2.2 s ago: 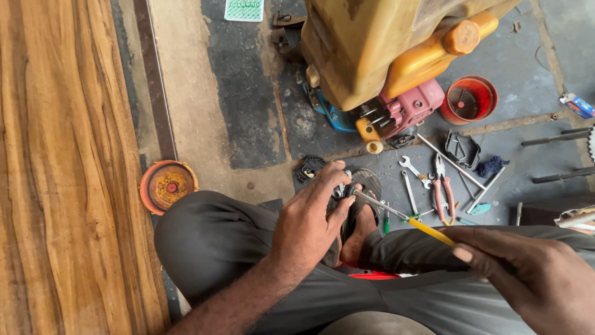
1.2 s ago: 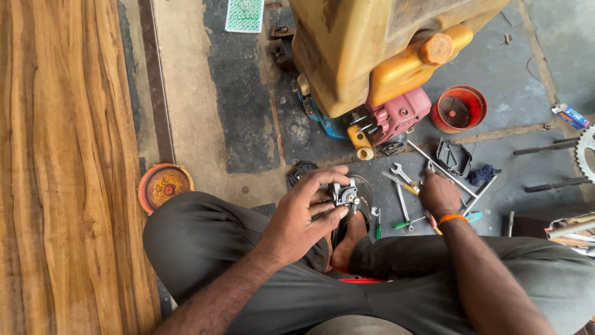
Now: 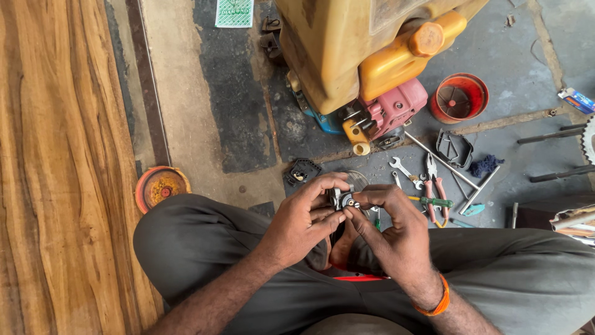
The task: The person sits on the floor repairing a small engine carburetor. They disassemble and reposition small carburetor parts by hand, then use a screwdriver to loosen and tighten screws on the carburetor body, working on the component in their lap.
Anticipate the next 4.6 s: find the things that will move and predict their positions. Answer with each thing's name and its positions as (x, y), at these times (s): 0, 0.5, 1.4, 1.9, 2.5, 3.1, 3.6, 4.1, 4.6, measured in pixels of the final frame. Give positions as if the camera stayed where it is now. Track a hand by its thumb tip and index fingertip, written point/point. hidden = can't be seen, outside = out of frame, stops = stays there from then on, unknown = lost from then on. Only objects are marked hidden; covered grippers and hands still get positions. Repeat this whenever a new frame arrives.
small metal carburetor: (344, 199) (344, 198) (346, 201) (346, 199) (344, 199) (301, 172) (299, 172) (321, 174) (334, 175)
left hand: (341, 217)/(346, 188) (342, 216)/(345, 188) (343, 218)/(346, 188) (342, 218)/(347, 187) (341, 217)/(343, 188) (310, 187)/(299, 158) (306, 188)/(300, 160) (326, 190)/(323, 156) (339, 191)/(341, 159)
right hand: (350, 216)/(360, 201) (376, 206)/(374, 192) (366, 215)/(364, 199) (351, 215)/(365, 203) (349, 215)/(363, 206) (404, 162)/(408, 159) (374, 220)/(392, 211) (376, 204)/(382, 191) (374, 190)/(378, 187)

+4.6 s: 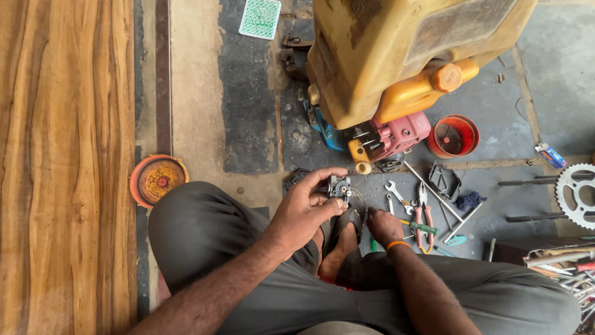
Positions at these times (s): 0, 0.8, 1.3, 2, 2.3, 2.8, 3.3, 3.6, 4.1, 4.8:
small metal carburetor: (339, 188) (344, 217) (344, 215) (347, 213) (345, 210) (345, 210) (345, 211) (344, 208) (330, 167) (354, 138)
left hand: (342, 204)/(347, 174) (341, 231)/(347, 203) (343, 229)/(346, 199) (345, 228)/(348, 198) (342, 222)/(348, 196) (339, 222)/(348, 195) (339, 216)/(348, 196) (338, 212)/(348, 194) (318, 177)/(323, 151) (203, 92)/(228, 78)
right hand: (363, 212)/(367, 210) (368, 210)/(373, 200) (361, 213)/(362, 202) (364, 211)/(362, 198) (363, 214)/(362, 200) (363, 216)/(363, 199) (363, 217)/(366, 202) (385, 201)/(385, 189) (346, 182)/(352, 179) (345, 224)/(370, 222)

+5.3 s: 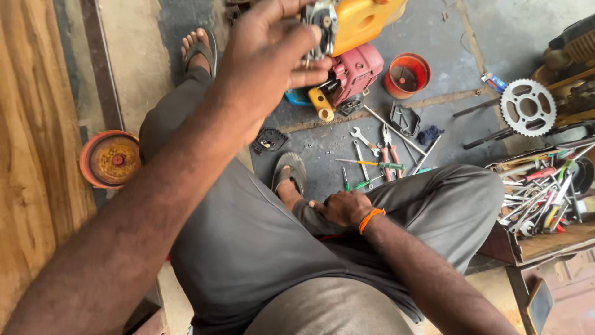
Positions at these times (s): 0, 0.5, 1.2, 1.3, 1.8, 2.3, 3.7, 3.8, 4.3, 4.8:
small metal carburetor: (320, 28) (303, 101) (317, 107) (320, 106) (339, 123) (337, 122) hidden hidden (220, 170) (312, 127)
small silver screw: hidden hidden hidden hidden (372, 132) (350, 126) hidden hidden hidden hidden
left hand: (305, 34)/(310, 10) (296, 106)/(298, 83) (318, 117)/(318, 94) (322, 119)/(321, 94) (340, 138)/(341, 105) (341, 140)/(338, 105) unknown
right hand: (310, 206)/(334, 216) (335, 158)/(338, 152) (328, 164)/(332, 159) (326, 161)/(332, 149) (385, 135)/(377, 131) (363, 135)/(361, 129) (296, 156)/(293, 157) (291, 158)/(288, 158) (282, 161)/(265, 142) (332, 162)/(337, 162)

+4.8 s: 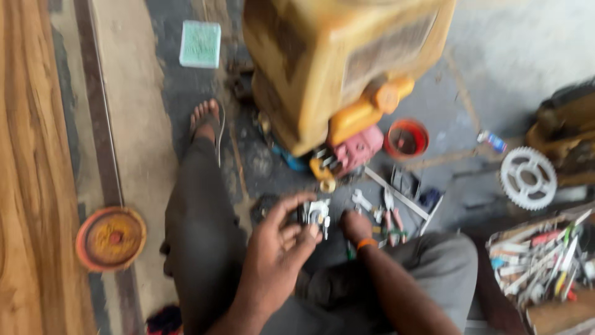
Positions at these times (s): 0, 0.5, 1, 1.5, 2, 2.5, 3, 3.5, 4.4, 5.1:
small metal carburetor: (315, 215) (319, 205) (280, 209) (277, 209) (282, 206) (288, 208) (292, 212) (308, 218) (338, 225) (327, 234)
left hand: (312, 230)/(311, 199) (312, 221)/(310, 194) (291, 219)/(293, 195) (275, 203)/(287, 194) (278, 210)/(279, 189) (282, 212)/(280, 186) (287, 216)/(290, 195) (298, 223)/(304, 199) (339, 236)/(345, 211) (315, 237)/(323, 208)
right hand: (333, 215)/(338, 215) (330, 209)/(336, 205) (329, 210)/(330, 208) (323, 213)/(324, 210) (325, 209)/(323, 210) (322, 210)/(319, 209) (329, 206)/(324, 205) (393, 202)/(387, 197) (361, 248)/(354, 237) (344, 249)/(340, 229)

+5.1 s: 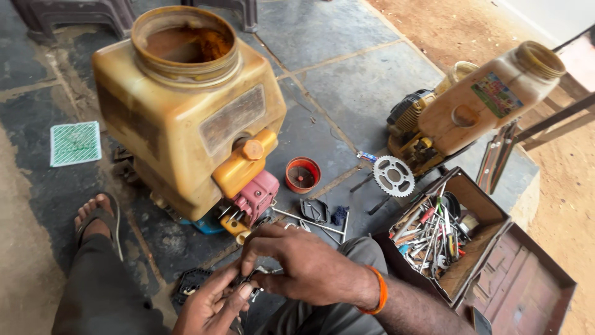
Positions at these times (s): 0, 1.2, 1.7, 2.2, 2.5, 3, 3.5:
small metal carburetor: (247, 284) (229, 278) (225, 278) (211, 271) (219, 264) (212, 276) (203, 279)
left hand: (243, 292)/(245, 261) (229, 291)/(223, 258) (224, 292)/(220, 257) (215, 288)/(212, 263) (223, 284)/(217, 256) (222, 291)/(213, 261) (210, 291)/(202, 263)
right hand: (256, 288)/(247, 271) (243, 299)/(224, 256) (239, 297)/(223, 254) (309, 246)/(319, 223) (318, 278)/(322, 271) (277, 293)/(287, 290) (279, 281)/(281, 280)

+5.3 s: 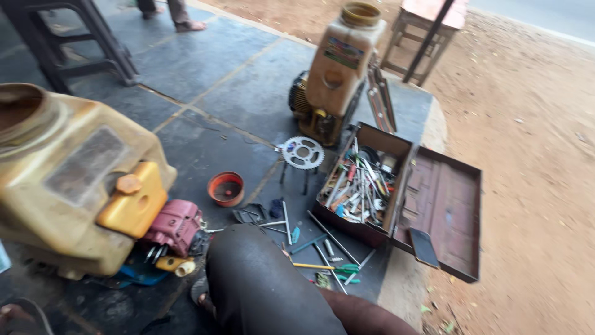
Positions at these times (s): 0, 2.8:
right hand: (261, 265)/(247, 278) (272, 328)/(270, 323)

